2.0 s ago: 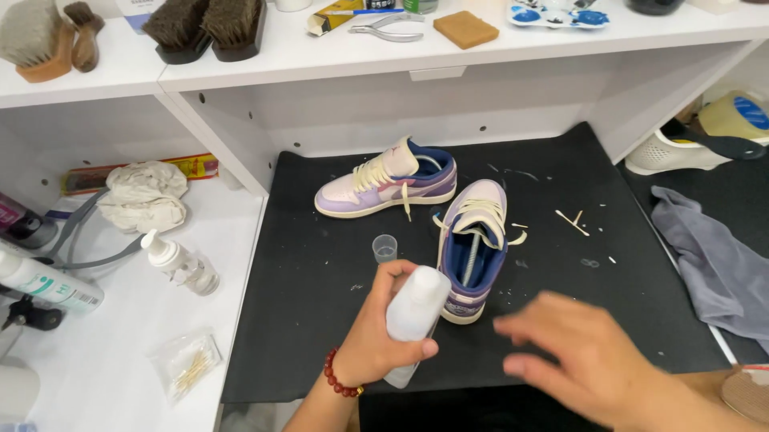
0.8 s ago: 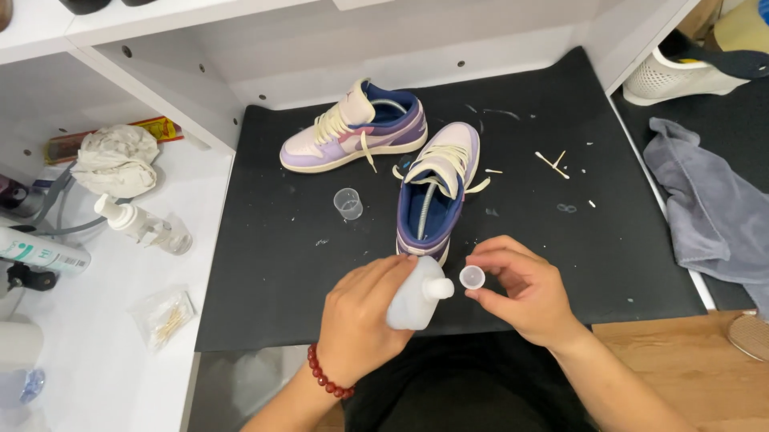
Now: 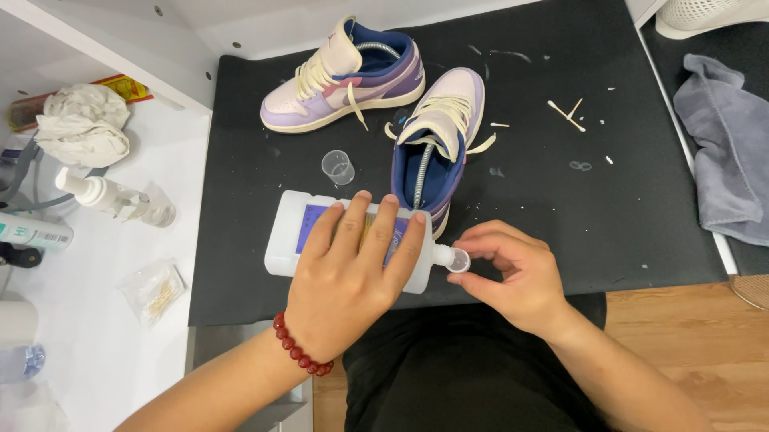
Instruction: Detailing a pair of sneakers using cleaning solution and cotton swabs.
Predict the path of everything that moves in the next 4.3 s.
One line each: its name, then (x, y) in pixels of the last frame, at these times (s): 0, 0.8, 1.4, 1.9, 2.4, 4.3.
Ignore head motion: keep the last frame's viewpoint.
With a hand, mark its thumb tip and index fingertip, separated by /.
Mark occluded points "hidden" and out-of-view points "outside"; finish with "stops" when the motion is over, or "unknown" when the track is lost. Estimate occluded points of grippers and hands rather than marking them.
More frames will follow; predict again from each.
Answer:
translucent solution bottle with purple label: (351, 241) (347, 235) (346, 234) (346, 234) (360, 245) (213, 204)
small white bottle cap: (458, 260) (456, 259) (460, 261) (460, 261) (467, 255) (539, 144)
left hand: (397, 245)/(415, 210) (398, 239)/(414, 207) (398, 242)/(414, 210) (396, 242)/(412, 210) (371, 258)/(396, 208) (226, 204)/(184, 197)

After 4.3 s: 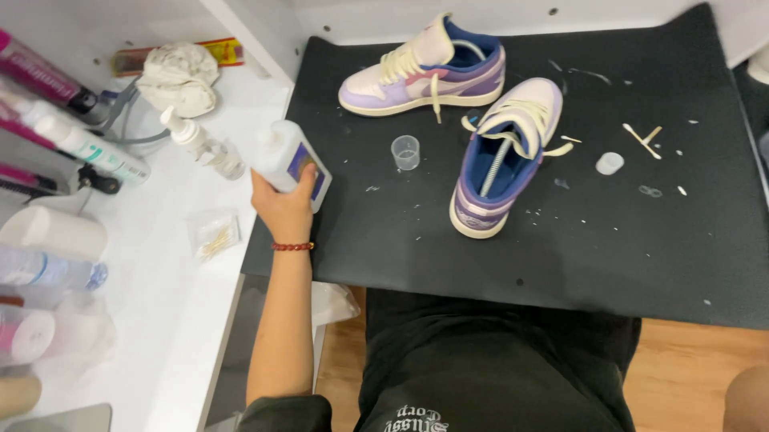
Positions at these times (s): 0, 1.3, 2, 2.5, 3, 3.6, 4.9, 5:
translucent solution bottle with purple label: (293, 164) (207, 147) (227, 136) stops
clear plastic bag of cotton swabs: (215, 236) (215, 236) (211, 240) (237, 234) (387, 173) (528, 77) (491, 89) (491, 89)
pair of used cotton swabs: (643, 140) (643, 140) (643, 140) (641, 118) (673, 100) stops
short broken cotton swab piece: (571, 139) (571, 139) (571, 139) (571, 139) (573, 138) hidden (647, 106) (647, 106)
left hand: (309, 165)/(273, 152) (231, 151)/(182, 147) (225, 243)/(193, 233) (253, 245)/(218, 231) (394, 189)/(372, 153) (524, 101)/(530, 19) (492, 93)/(477, 52) (491, 93)/(475, 53)

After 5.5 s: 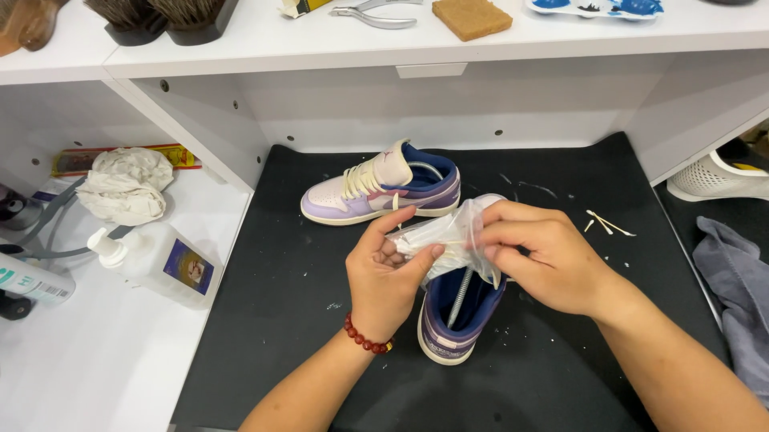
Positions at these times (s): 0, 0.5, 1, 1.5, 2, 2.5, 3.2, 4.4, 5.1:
clear plastic bag of cotton swabs: (445, 242) (429, 242) (188, 369) (194, 372) stops
pink and purple sneaker: (460, 289) (460, 289) (460, 289) (460, 289) (487, 265) (442, 275) (466, 288) (470, 291) (475, 284)
fresh cotton swab: hidden (475, 232) (553, 295) (612, 357) (616, 257) (636, 257) (622, 265) (609, 272) (537, 323)
left hand: (436, 250)/(414, 208) (420, 252)/(395, 208) (176, 369)/(172, 354) (326, 339)/(317, 321) (526, 326)/(564, 268) (454, 286)/(455, 244) (475, 309)/(470, 275) (464, 308)/(472, 267) (468, 306)/(471, 276)
right hand: (493, 257)/(472, 252) (499, 248)/(498, 237) (583, 295)/(582, 298) (631, 366)/(637, 356) (621, 269)/(617, 266) (624, 264)/(619, 262) (616, 273)/(614, 270) (599, 273)/(610, 278) (534, 336)/(527, 329)

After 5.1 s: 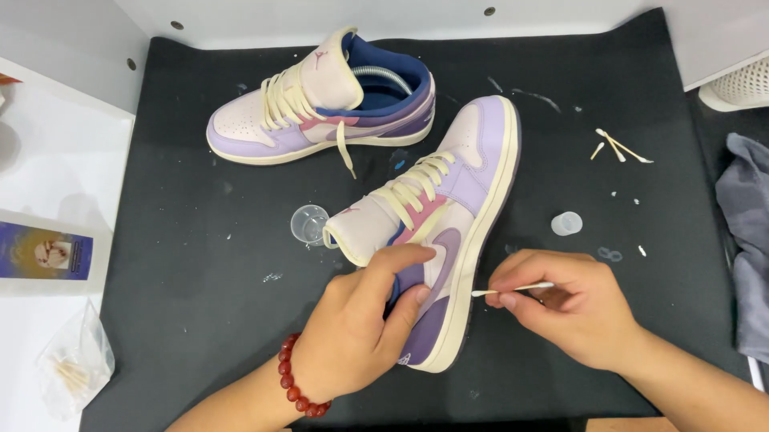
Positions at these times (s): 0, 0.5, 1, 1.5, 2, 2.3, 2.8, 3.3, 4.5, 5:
fresh cotton swab: (513, 289) (506, 299) (499, 307) (500, 296) (497, 296) (495, 315) (486, 316) (489, 303) (478, 291) (481, 282)
left hand: (422, 292)/(427, 251) (432, 295)/(432, 257) (432, 297)/(429, 263) stops
right hand: (508, 305)/(500, 298) (487, 302)/(489, 291) (485, 304)/(486, 294) (481, 306)/(482, 295) (480, 307)/(483, 300) (481, 309)/(484, 300) (476, 314)/(480, 305) (479, 314)/(484, 304) (481, 303)/(481, 292) (484, 294)/(481, 282)

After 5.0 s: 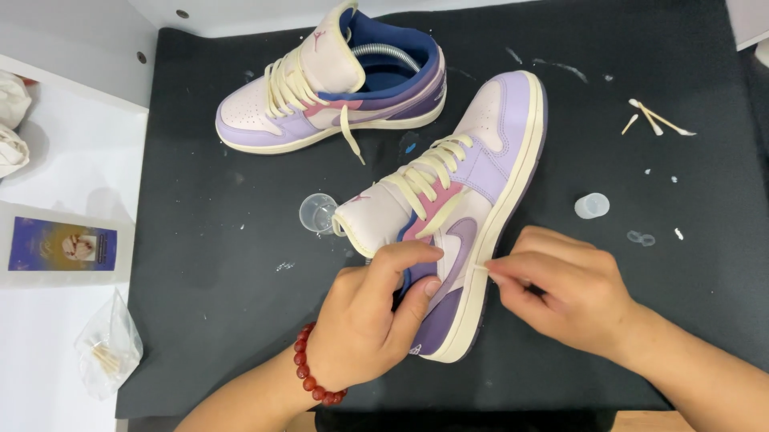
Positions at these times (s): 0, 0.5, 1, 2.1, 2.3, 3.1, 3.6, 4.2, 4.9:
pink and purple sneaker: (454, 215) (453, 252) (452, 285) (456, 257) stops
fresh cotton swab: (490, 269) (501, 287) (520, 302) (494, 295) (491, 302) (482, 322) (484, 316) (496, 307) (495, 289)
left hand: (434, 284)/(430, 252) (428, 292)/(429, 265) (428, 318)/(429, 284) (433, 307)/(428, 273) stops
right hand: (494, 281)/(490, 269) (494, 296)/(487, 287) (497, 305)/(495, 296) (493, 308)/(488, 298) (492, 312)/(487, 303) (488, 317)/(485, 311) (489, 314)/(485, 309) (490, 311)/(490, 308) (497, 304)/(496, 299)

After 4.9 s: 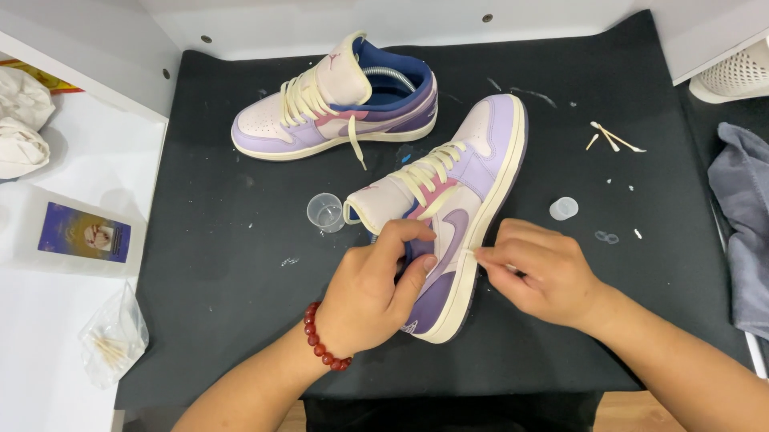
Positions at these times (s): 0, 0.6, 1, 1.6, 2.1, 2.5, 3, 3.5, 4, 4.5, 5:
fresh cotton swab: (483, 256) (497, 270) (511, 259) (492, 259) (486, 269) (485, 270) (482, 266) (477, 280) (472, 288) (477, 286) (596, 184)
right hand: (485, 270)/(484, 263) (489, 276)/(482, 267) (503, 262)/(496, 267) (478, 265)/(476, 257) (478, 266)/(477, 259) (481, 267)/(474, 257) (483, 266)/(476, 255) (480, 277)/(475, 267) (474, 291)/(471, 282) (489, 288)/(489, 279) (613, 186)/(601, 183)

